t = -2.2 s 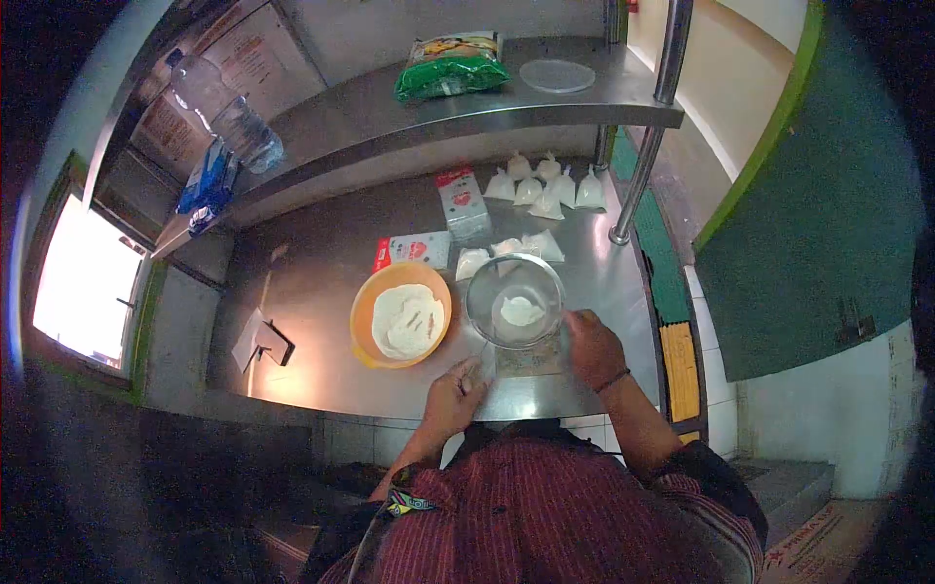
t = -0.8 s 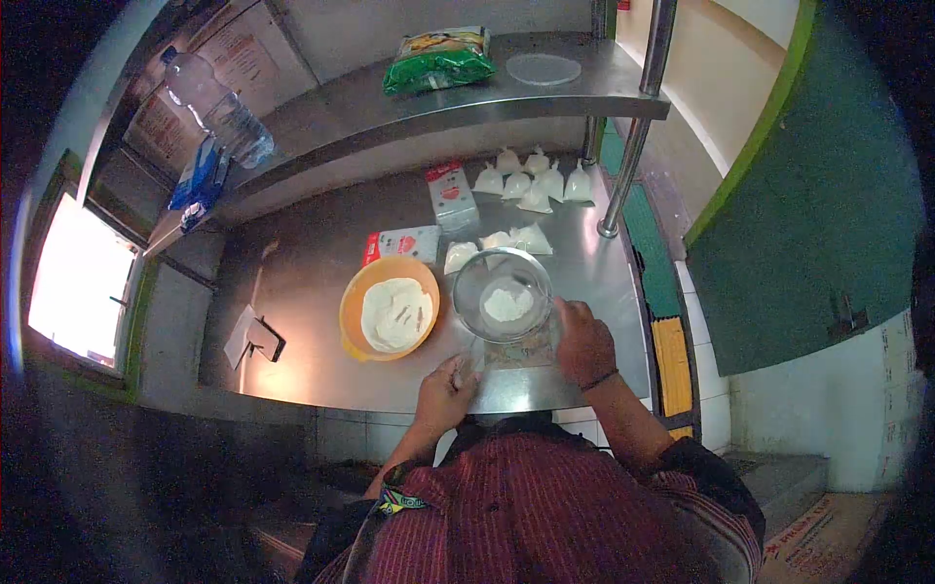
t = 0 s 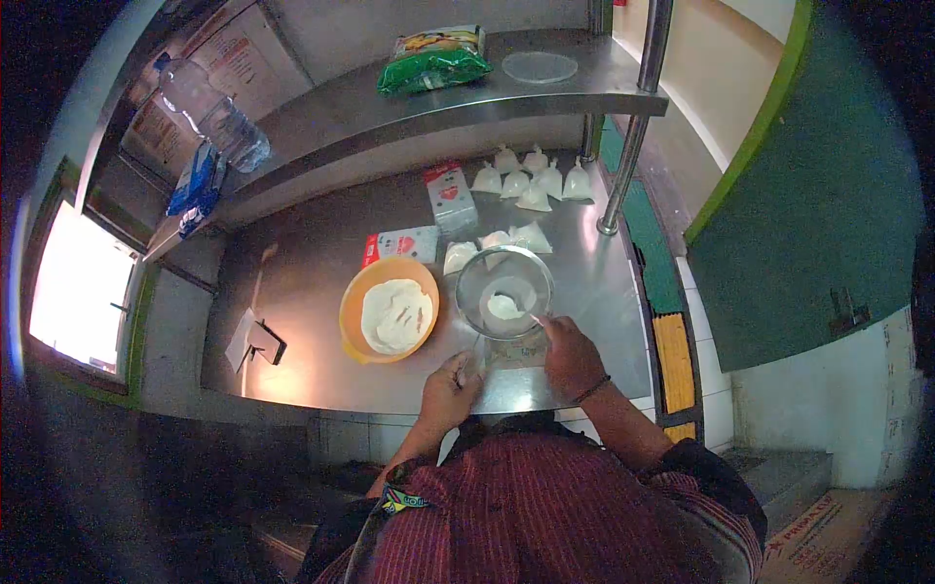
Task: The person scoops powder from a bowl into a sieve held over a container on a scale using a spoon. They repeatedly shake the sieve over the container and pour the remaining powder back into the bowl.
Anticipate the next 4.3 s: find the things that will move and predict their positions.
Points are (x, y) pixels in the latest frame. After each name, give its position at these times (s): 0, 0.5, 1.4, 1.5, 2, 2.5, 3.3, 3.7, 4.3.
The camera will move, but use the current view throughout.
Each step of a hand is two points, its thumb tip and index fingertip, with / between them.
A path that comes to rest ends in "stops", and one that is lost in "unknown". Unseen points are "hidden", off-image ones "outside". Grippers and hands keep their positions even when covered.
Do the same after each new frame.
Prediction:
right hand: (552, 340)/(545, 315) (555, 345)/(546, 321) (562, 334)/(549, 307) (565, 331)/(552, 303) (555, 332)/(547, 303) (546, 338)/(538, 311) (554, 336)/(545, 309) (556, 330)/(545, 309) (561, 321)/(552, 303)

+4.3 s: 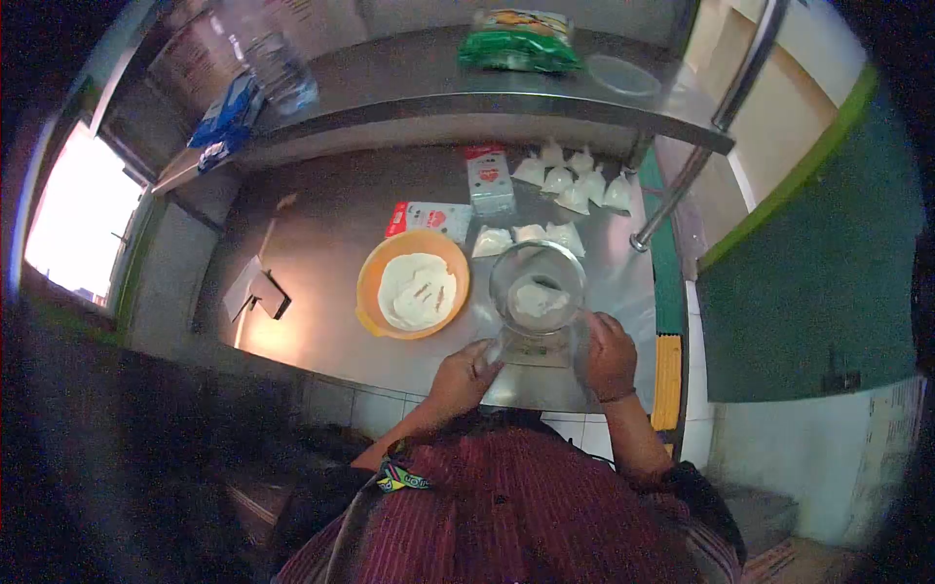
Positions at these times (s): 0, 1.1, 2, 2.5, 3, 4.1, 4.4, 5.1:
metal mesh sieve: (536, 289) (537, 298) (519, 295) (519, 298) (528, 287) (535, 285) (539, 289) (545, 288)
metal spoon: (567, 299) (430, 291) (420, 301) (420, 290) (440, 284) (556, 310) (559, 313) (573, 310)
left hand: (498, 361)/(490, 338) (486, 368)/(490, 350) (476, 360)/(476, 346) (470, 359)/(473, 339) (467, 358)/(471, 334) (488, 352)/(483, 326) (498, 359)/(492, 333) (508, 359)/(500, 334)
right hand: (592, 331)/(588, 311) (437, 291)/(446, 289) (432, 300)/(428, 301) (442, 290)/(442, 285) (466, 293)/(460, 285) (579, 339)/(574, 319) (575, 340)/(574, 321) (583, 329)/(582, 315)

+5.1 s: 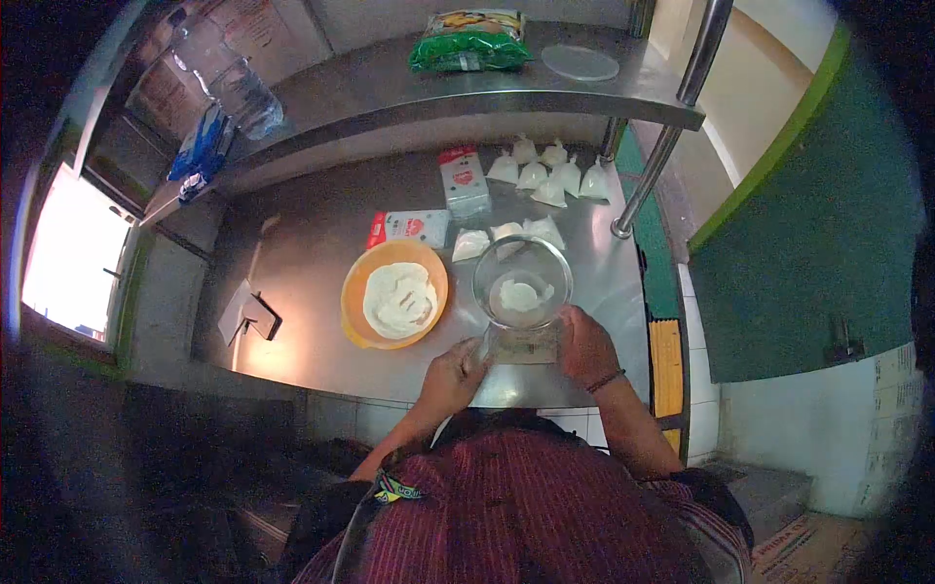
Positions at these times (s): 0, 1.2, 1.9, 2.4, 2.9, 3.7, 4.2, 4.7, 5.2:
metal spoon: (552, 304) (553, 303) (538, 300) (536, 294) (531, 304) (547, 296) (551, 292) (539, 301) (548, 303)

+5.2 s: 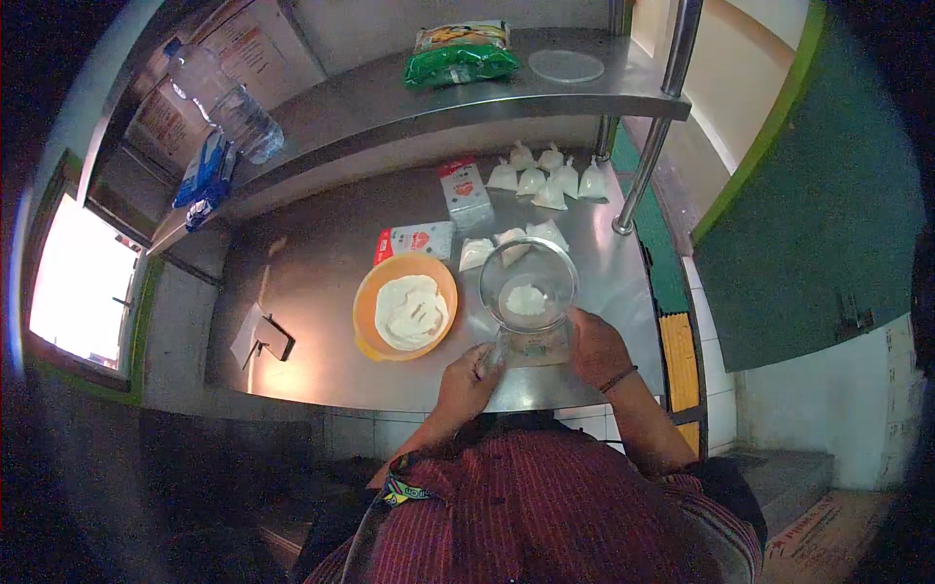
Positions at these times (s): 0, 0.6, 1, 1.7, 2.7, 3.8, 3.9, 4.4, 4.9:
metal spoon: (557, 302) (537, 312) (542, 310) (539, 306) (542, 312) (554, 304) (553, 297) (541, 300) (527, 315)
left hand: (503, 363)/(492, 343) (500, 362)/(487, 340) (498, 362)/(487, 342) (495, 361)/(484, 340) (498, 362)/(486, 342) (500, 362)/(489, 344) (501, 363)/(490, 344) (502, 366)/(490, 347) (482, 364)/(475, 341)
right hand: (579, 325)/(572, 308) (564, 342)/(559, 316) (565, 336)/(560, 315) (564, 333)/(561, 311) (564, 340)/(557, 318) (571, 326)/(563, 309) (575, 320)/(569, 302) (568, 316)/(563, 302) (554, 342)/(541, 318)

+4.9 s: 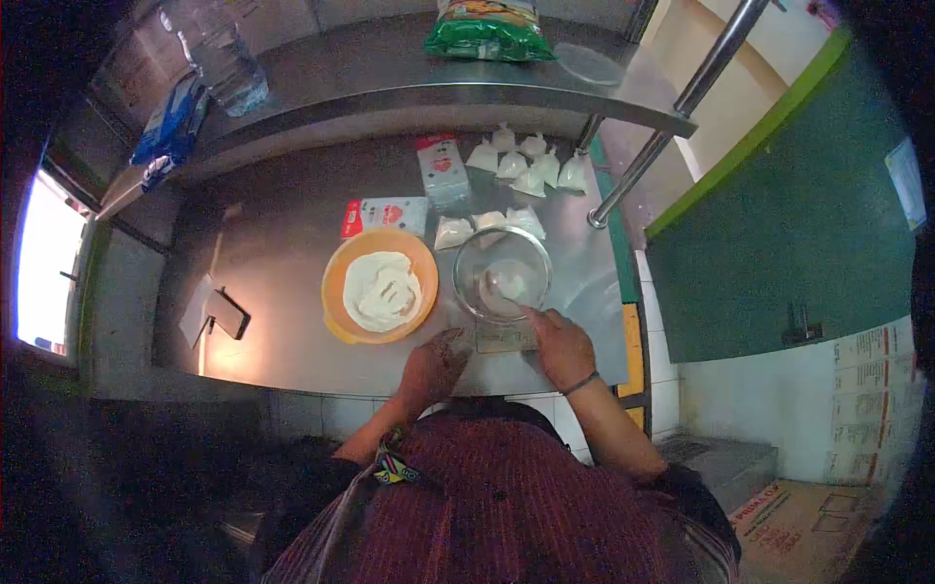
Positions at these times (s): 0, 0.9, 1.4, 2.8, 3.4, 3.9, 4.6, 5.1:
right hand: (541, 332)/(530, 307) (542, 342)/(529, 315) (548, 330)/(537, 306) (536, 307)/(538, 300) (521, 316)/(520, 306) (524, 315)/(522, 305) (539, 311)/(542, 299) (529, 313)/(530, 305)

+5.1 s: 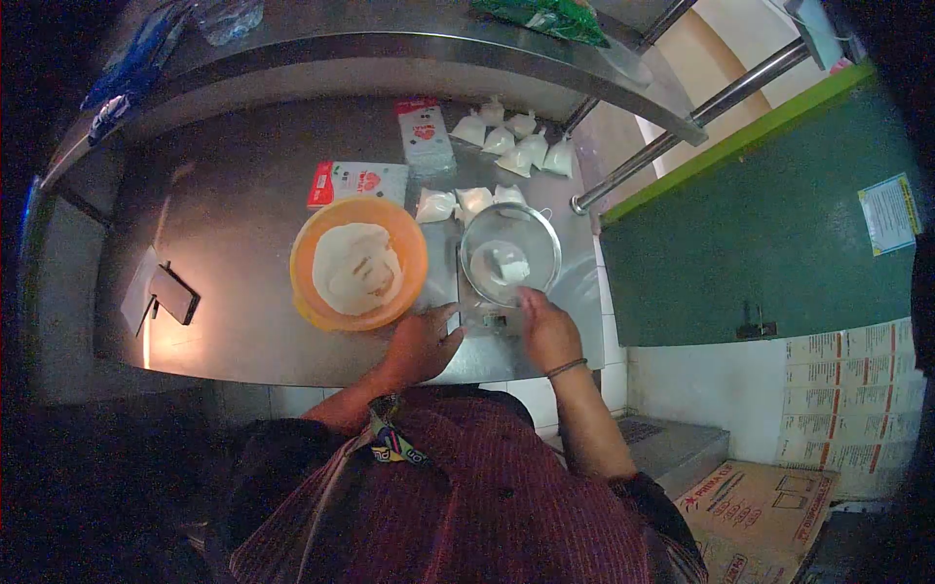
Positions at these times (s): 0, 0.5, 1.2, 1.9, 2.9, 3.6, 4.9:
metal mesh sieve: (508, 255) (505, 253) (506, 256) (504, 254) (505, 254) (508, 263) (325, 229)
metal spoon: (510, 282) (518, 285) (510, 288) (509, 281) (511, 283) (515, 291) (427, 261)
left hand: (463, 329)/(458, 305) (461, 328)/(453, 301) (459, 330)/(457, 300) (458, 329)/(452, 307) (456, 328)/(455, 300) (462, 335)/(454, 309) (291, 329)/(297, 322)
right hand: (531, 299)/(528, 291) (533, 309)/(533, 301) (523, 305)/(521, 296) (534, 299)/(532, 287) (539, 302)/(535, 294) (543, 312)/(539, 304) (457, 290)/(455, 275)

